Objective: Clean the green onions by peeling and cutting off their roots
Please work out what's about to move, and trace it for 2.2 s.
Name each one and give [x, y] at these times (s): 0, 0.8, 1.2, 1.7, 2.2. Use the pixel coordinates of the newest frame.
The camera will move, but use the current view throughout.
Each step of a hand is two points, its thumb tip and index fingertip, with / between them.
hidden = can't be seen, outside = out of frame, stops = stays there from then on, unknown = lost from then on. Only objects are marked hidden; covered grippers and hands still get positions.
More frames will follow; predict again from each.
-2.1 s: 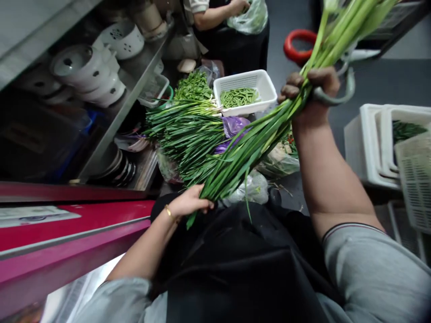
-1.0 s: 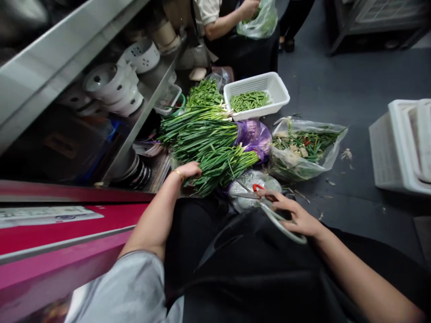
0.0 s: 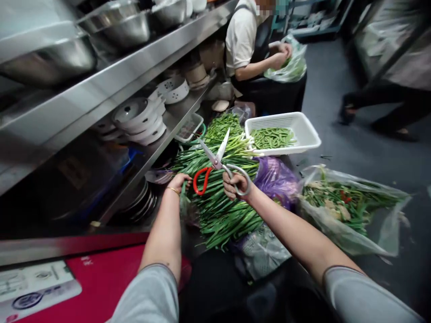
red and grey scissors: [217, 165] [224, 189] [224, 204] [212, 197] [210, 182]
left hand: [193, 178]/[187, 177] [186, 174]/[182, 173] [186, 170]/[182, 170] [188, 174]/[185, 175] [189, 171]/[186, 170]
right hand: [232, 182]/[232, 181] [224, 200]/[225, 196] [219, 215]/[225, 215] [212, 211]/[210, 207] [203, 187]/[209, 190]

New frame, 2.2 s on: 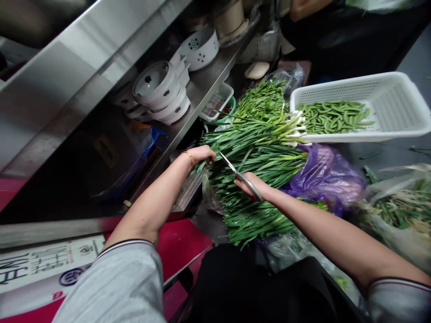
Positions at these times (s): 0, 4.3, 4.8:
red and grey scissors: [241, 178] [358, 235] [395, 242]
bunch of trimmed green onions: [251, 137] [237, 131] [237, 131]
bunch of green onions with white bulbs: [269, 220] [269, 220] [278, 207]
left hand: [216, 161]/[213, 160] [300, 190]/[300, 178] [322, 220]/[316, 202]
right hand: [232, 182]/[241, 187] [347, 238]/[350, 242] [392, 242]/[390, 243]

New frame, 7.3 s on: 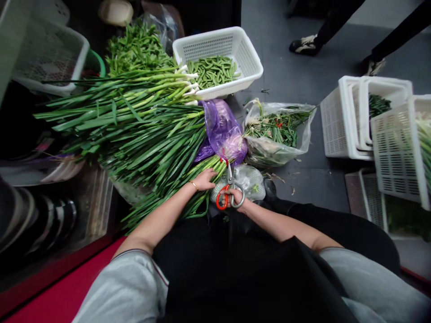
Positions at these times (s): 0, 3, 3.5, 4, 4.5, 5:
red and grey scissors: [230, 187] [293, 184] [295, 164] [288, 174] [281, 180] [227, 190]
bunch of green onions with white bulbs: [192, 182] [218, 181] [208, 176] [198, 171] [163, 173] [180, 191]
left hand: [213, 186]/[219, 174] [220, 191]/[216, 173] unknown
right hand: [223, 193]/[221, 194] [281, 177]/[281, 191] [284, 166]/[279, 168] [277, 170]/[278, 178] [268, 186]/[273, 189] [213, 192]/[219, 180]

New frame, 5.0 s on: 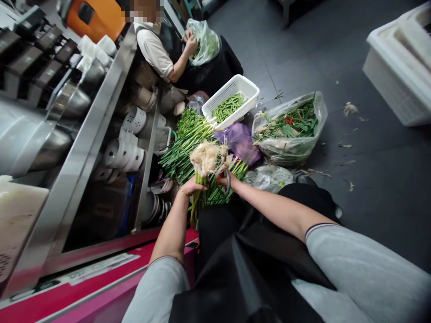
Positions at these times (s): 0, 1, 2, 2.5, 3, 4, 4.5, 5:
red and grey scissors: [226, 179] [292, 120] [316, 138] [314, 137] [311, 144] [308, 141] [308, 146] [309, 140]
bunch of green onions with white bulbs: [201, 182] [235, 150] [261, 141] [260, 140] [261, 142] stops
left hand: [206, 189]/[208, 181] [239, 147]/[245, 139] [273, 137]/[269, 139] [272, 134]/[268, 137] [274, 139]/[271, 140] [271, 139]/[266, 135] stops
right hand: [214, 179]/[220, 173] [273, 132]/[275, 131] [309, 138]/[315, 144] [306, 141]/[311, 148] [301, 144]/[303, 151] [302, 141]/[302, 146] [304, 147]/[306, 152] [305, 141]/[311, 147]

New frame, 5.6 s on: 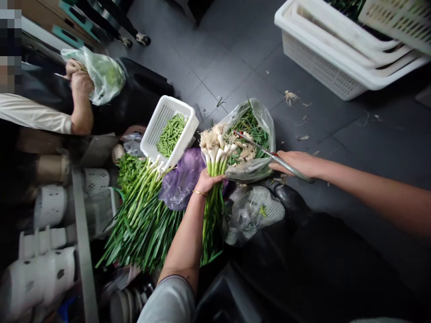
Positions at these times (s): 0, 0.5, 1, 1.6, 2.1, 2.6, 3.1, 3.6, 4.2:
red and grey scissors: [275, 158] [279, 168] [276, 173] [264, 169] [248, 157] [243, 146] [274, 163] [260, 161] [262, 161]
bunch of green onions with white bulbs: [213, 187] [213, 187] [217, 184] [224, 185] [219, 179] [229, 186] [209, 183] stops
left hand: [226, 177]/[222, 170] [225, 177]/[221, 171] [226, 174]/[220, 165] [232, 178]/[228, 171] [225, 170]/[219, 165] [232, 188]/[237, 173] [221, 175]/[217, 175] stops
right hand: [266, 166]/[275, 165] [270, 170]/[280, 168] [268, 177]/[275, 174] [264, 174]/[271, 177] [235, 165]/[240, 165] [224, 157]/[220, 164] [276, 173]/[277, 167] [260, 167]/[267, 163] [259, 167]/[265, 172]

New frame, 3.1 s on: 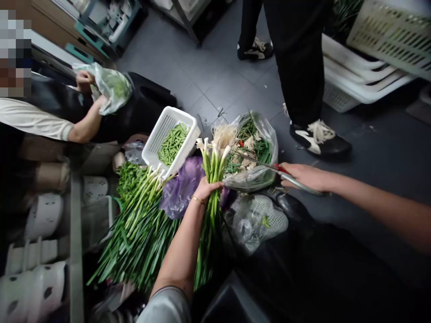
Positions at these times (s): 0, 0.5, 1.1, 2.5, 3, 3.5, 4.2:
red and grey scissors: [277, 172] [263, 169] [265, 169] [255, 180] [263, 170] [270, 174] [257, 176]
right hand: [280, 182]/[280, 176] [263, 176]/[270, 171] [262, 175]/[268, 180] [249, 185]/[257, 191] [260, 177]/[270, 172] [268, 179]/[275, 176] [252, 181]/[260, 188]

